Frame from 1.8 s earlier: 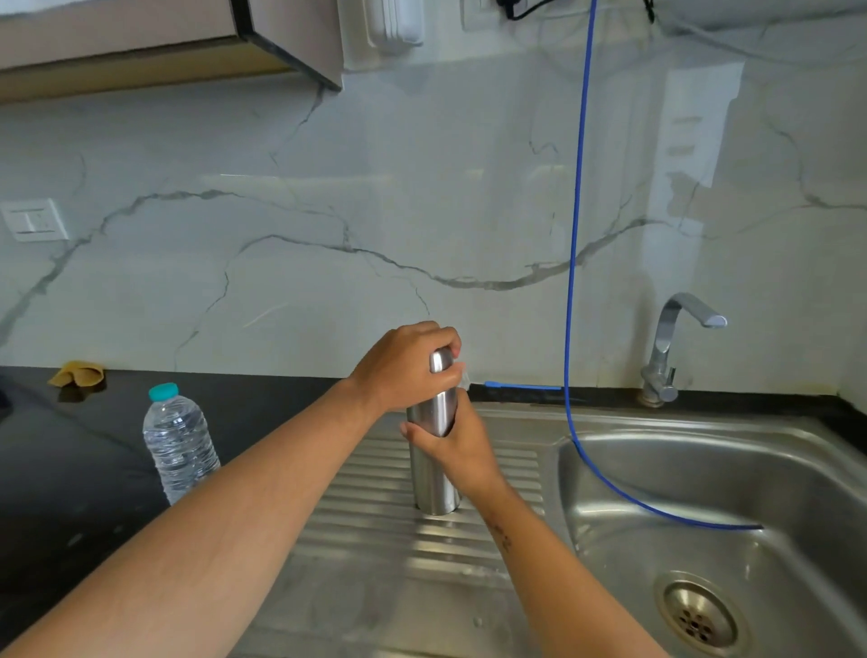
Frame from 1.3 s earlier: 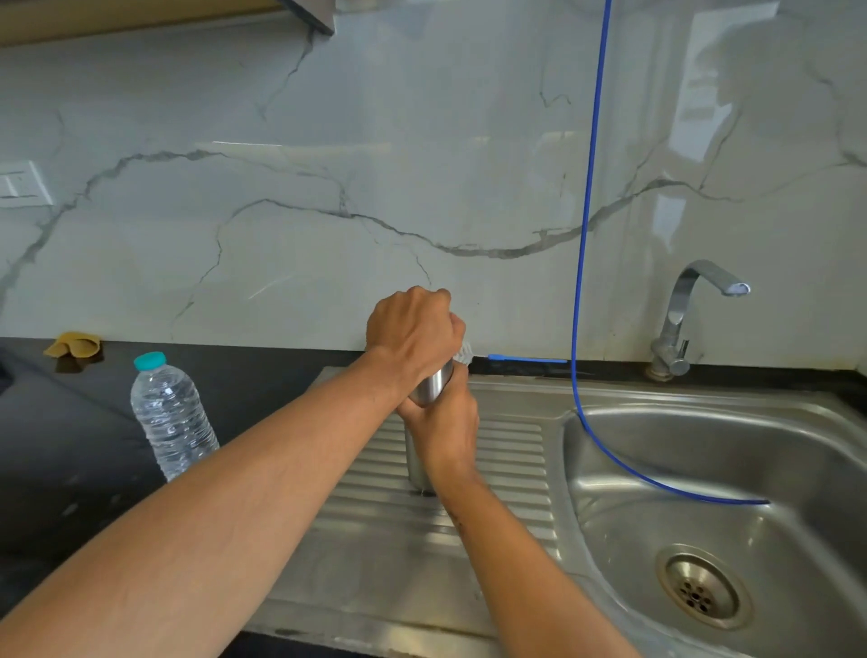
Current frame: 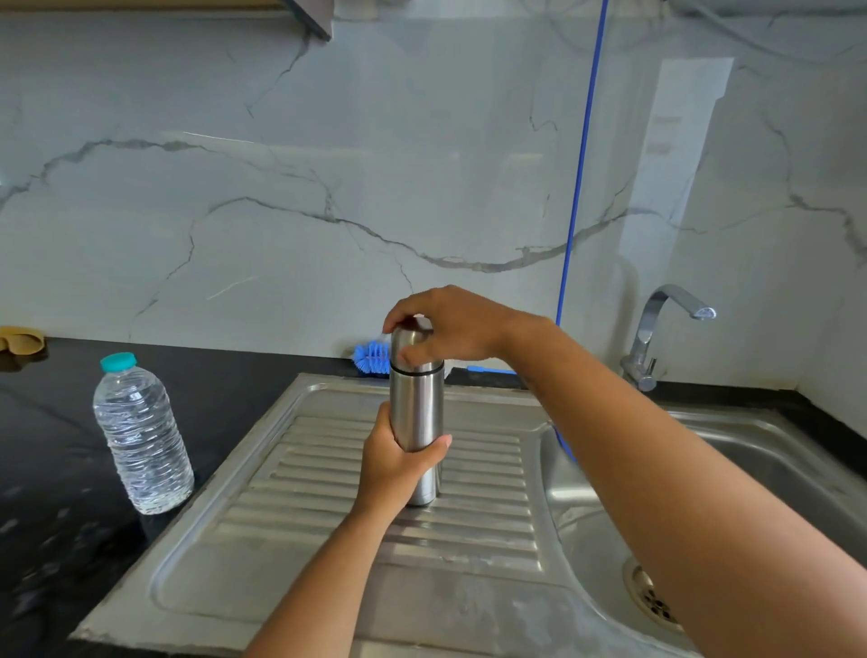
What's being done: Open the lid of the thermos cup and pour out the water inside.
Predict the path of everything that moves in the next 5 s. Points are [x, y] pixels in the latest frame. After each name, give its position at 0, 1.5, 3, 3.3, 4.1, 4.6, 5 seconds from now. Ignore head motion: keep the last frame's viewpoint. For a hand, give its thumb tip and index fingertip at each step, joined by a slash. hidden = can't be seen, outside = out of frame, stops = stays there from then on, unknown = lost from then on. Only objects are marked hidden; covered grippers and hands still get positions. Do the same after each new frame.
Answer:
steel thermos body: [417, 434] [415, 433] [410, 428] [401, 426] [364, 422] [348, 425] [348, 428]
steel cup lid: [415, 347] [418, 350] [497, 361] [504, 456] [488, 470] stops
black thermos stopper: hidden hidden [410, 338] [400, 337] [359, 331] [335, 338] [335, 338]
left hand: [449, 441]/[418, 408] [447, 441]/[416, 407] [440, 438]/[407, 405] [433, 433]/[399, 404] [394, 429]/[362, 405] [381, 433]/[352, 407] [381, 435]/[355, 408]
right hand: [399, 353]/[390, 329] [397, 359]/[398, 330] [473, 345]/[510, 330] [483, 449]/[510, 421] [322, 329]/[370, 335] [311, 324]/[357, 339] [297, 334]/[355, 337]

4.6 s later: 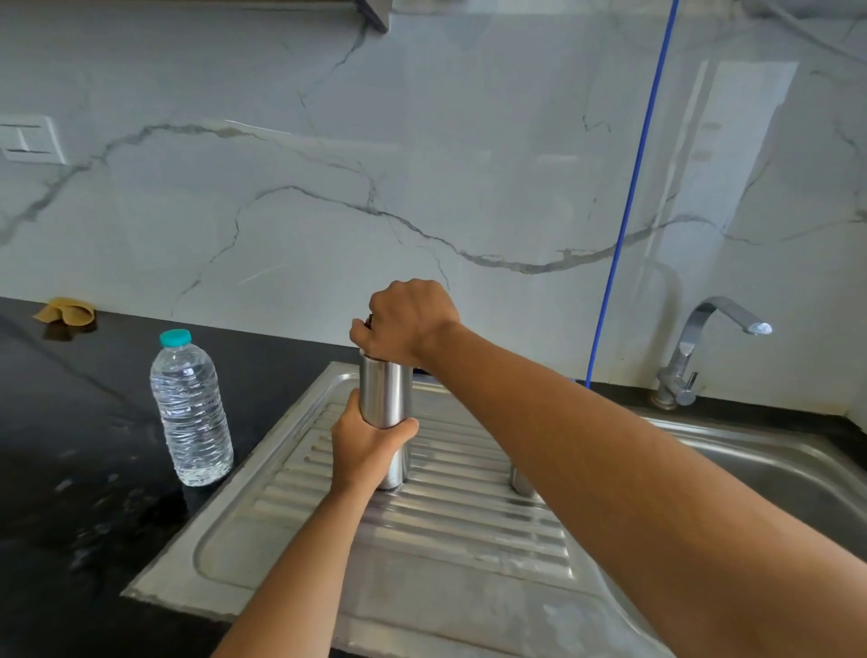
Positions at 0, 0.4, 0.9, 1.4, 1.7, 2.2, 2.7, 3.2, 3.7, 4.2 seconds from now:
right hand: [357, 313]/[401, 331] [345, 322]/[399, 329] [356, 329]/[388, 327] [368, 335]/[382, 327] [366, 334]/[365, 324] [361, 340]/[366, 324] [359, 330]/[378, 318] [364, 345]/[368, 323] [352, 335]/[381, 318] [352, 338]/[387, 321]

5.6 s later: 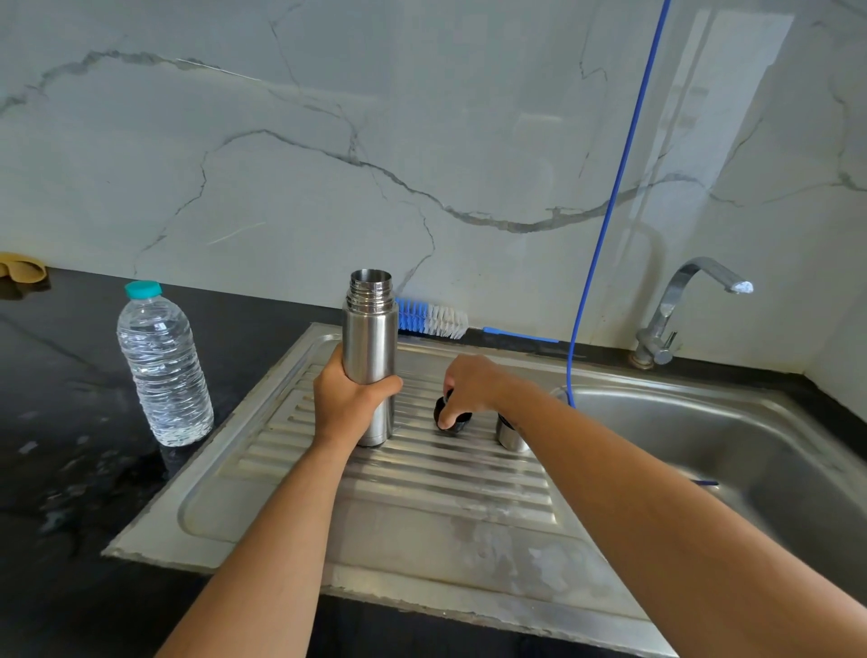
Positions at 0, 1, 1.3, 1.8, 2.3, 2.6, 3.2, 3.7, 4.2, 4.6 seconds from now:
steel thermos body: [370, 364] [581, 353] [684, 377] [705, 454] [689, 468] [701, 470] [704, 453] [708, 446] [713, 443] [715, 442]
left hand: [399, 384]/[375, 352] [614, 395]/[586, 345] [724, 426]/[677, 364] [629, 536]/[614, 510] [625, 537]/[585, 531] stops
right hand: [443, 427]/[453, 402] [570, 329]/[583, 309] [665, 344]/[679, 328] [662, 445]/[685, 415] [657, 485]/[662, 443] [656, 486]/[654, 436] [660, 473]/[655, 422] [664, 470]/[657, 417] stops

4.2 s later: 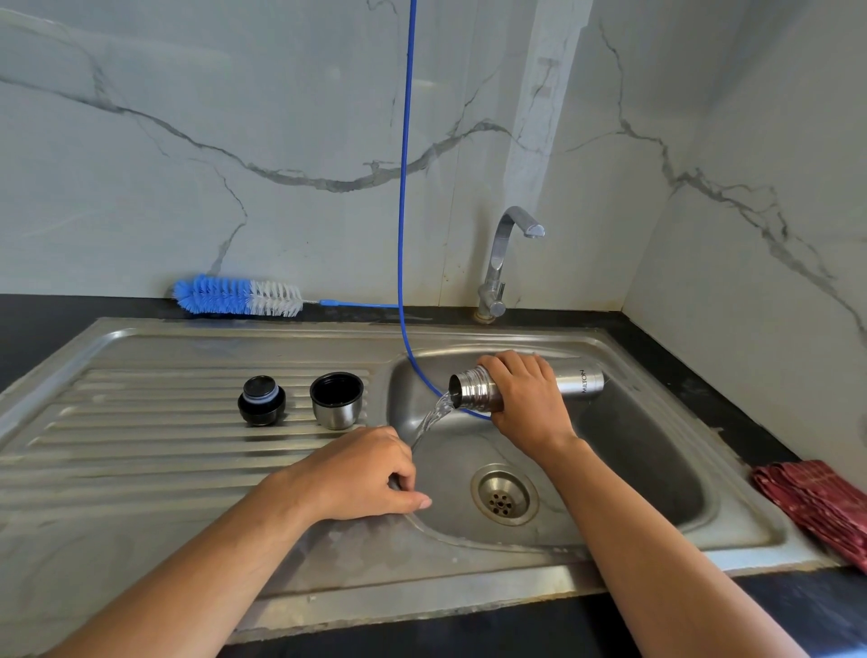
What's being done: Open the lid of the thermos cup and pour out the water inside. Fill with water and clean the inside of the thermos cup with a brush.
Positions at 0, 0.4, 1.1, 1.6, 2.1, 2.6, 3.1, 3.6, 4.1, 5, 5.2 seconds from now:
steel thermos body: [528, 385] [530, 384] [531, 378] [532, 376] [532, 375] [533, 371] [532, 366] [526, 363] [515, 360] [508, 371] [511, 375]
left hand: [432, 499]/[401, 500] [432, 499]/[402, 500] [432, 500]/[402, 500] [432, 501]/[402, 501] [432, 499]/[402, 500] [431, 499]/[401, 500] [431, 500]/[401, 500] [431, 499]/[401, 501] [431, 499]/[400, 503] [433, 500]/[401, 502] [438, 489]/[418, 482]
right hand: [493, 415]/[484, 365] [494, 413]/[484, 365] [497, 411]/[485, 364] [497, 408]/[484, 361] [499, 407]/[484, 361] [498, 404]/[483, 359] [495, 404]/[479, 361] [492, 406]/[473, 367] [485, 409]/[458, 372] [481, 417]/[453, 377] [474, 395]/[470, 343]

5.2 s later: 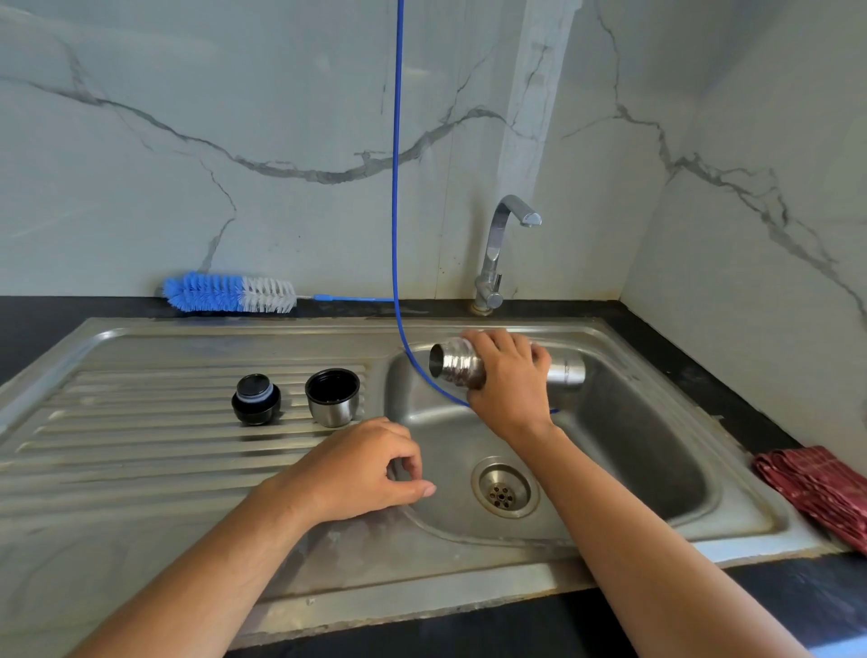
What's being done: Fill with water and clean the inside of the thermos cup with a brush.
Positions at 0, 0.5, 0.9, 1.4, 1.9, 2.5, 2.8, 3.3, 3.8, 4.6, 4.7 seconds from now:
left hand: [438, 484]/[417, 478] [477, 268]/[475, 261] [511, 278]/[506, 277] [477, 303]/[469, 304] [480, 305]/[469, 306] [478, 304]/[468, 305] [479, 304]/[466, 304] [477, 304]/[466, 303] [480, 304]/[467, 304] [469, 304]/[468, 299] [471, 298]/[471, 295]
right hand: [473, 388]/[467, 336] [479, 354]/[503, 332] [481, 360]/[506, 340] stops

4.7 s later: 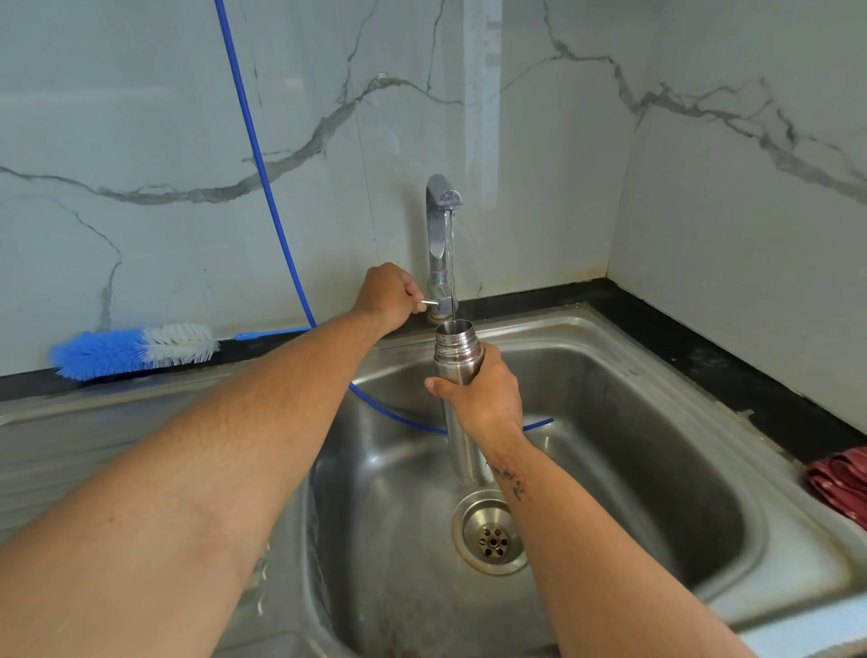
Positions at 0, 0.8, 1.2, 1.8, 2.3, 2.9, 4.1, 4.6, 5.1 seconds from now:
steel thermos body: [465, 403] [466, 404] [442, 398] [304, 409] outside outside outside outside outside
blue and white bottle brush: [176, 345] [176, 345] [176, 345] [176, 345] [176, 345] [147, 343] [19, 266] [35, 233] [8, 313]
left hand: [419, 308]/[418, 305] [449, 278]/[451, 278] [386, 289]/[402, 262] [355, 471]/[307, 390] [21, 406]/outside outside outside outside outside
right hand: [428, 380]/[462, 356] [431, 377]/[465, 354] [410, 362]/[440, 349] [284, 365]/[309, 330] [217, 343]/[223, 353] [214, 343]/[231, 337] [117, 206]/[155, 220] [92, 139]/[143, 151] [48, 240]/[107, 259]

